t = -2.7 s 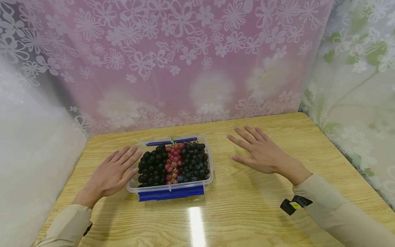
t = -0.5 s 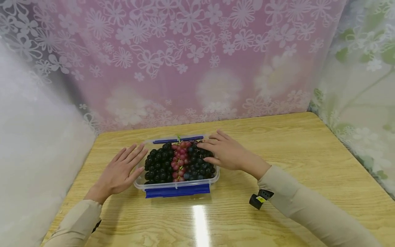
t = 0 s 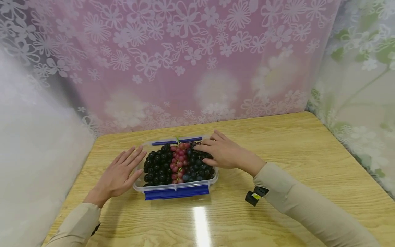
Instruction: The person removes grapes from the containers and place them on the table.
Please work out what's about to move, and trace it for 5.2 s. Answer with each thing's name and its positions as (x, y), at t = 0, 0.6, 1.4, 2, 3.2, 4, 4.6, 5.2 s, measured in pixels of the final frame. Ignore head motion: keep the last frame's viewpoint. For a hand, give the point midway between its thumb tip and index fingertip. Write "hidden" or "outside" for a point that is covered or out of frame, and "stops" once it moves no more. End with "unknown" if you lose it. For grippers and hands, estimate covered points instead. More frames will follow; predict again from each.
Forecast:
blue-black grape bunch: (199, 164) (199, 164) (199, 164) (199, 163) (198, 155) (212, 139) (227, 143) (229, 158)
right hand: (203, 154) (205, 158) (207, 157) (208, 155) (208, 146) (224, 134) (241, 136) (240, 152)

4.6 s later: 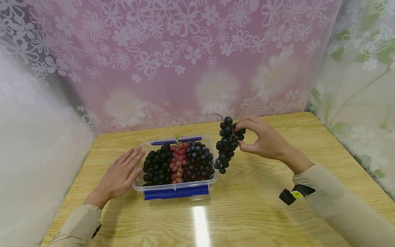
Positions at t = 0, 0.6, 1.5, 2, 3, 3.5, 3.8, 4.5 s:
blue-black grape bunch: (226, 143) (229, 158) (225, 164) (224, 164) (224, 164) (222, 168) stops
right hand: (241, 136) (240, 152) (231, 154) (226, 154) (227, 154) (228, 152) (229, 149) (223, 146)

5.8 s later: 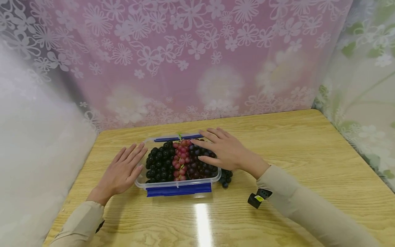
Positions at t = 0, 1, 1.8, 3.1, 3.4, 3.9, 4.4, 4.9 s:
red grape bunch: (181, 160) (181, 160) (181, 160) (189, 154) (201, 137) (228, 127) (248, 140) (247, 164)
right hand: (200, 149) (187, 149) (187, 148) (196, 143) (205, 133) (234, 118) (255, 131) (255, 157)

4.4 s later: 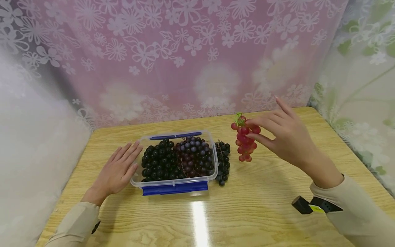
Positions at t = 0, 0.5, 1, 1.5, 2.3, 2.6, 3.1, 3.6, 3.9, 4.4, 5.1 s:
red grape bunch: (246, 139) (244, 163) (246, 163) (247, 161) (237, 160) (236, 160) (238, 152) stops
right hand: (252, 130) (252, 156) (251, 152) (248, 146) (235, 142) (234, 141) (237, 139) (238, 137) (234, 140) unknown

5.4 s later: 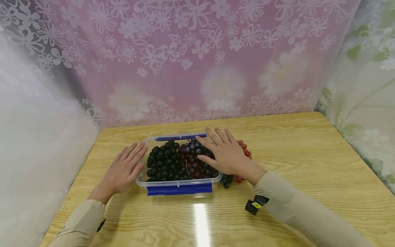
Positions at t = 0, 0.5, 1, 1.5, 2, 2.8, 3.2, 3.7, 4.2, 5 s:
purple grape bunch: (197, 154) (197, 154) (197, 154) (192, 153) (194, 152) (194, 153) (193, 153) (195, 151) (195, 145) (196, 139)
right hand: (202, 147) (198, 148) (199, 149) (200, 148) (199, 148) (200, 148) (200, 148) (200, 147) (200, 142) (202, 136)

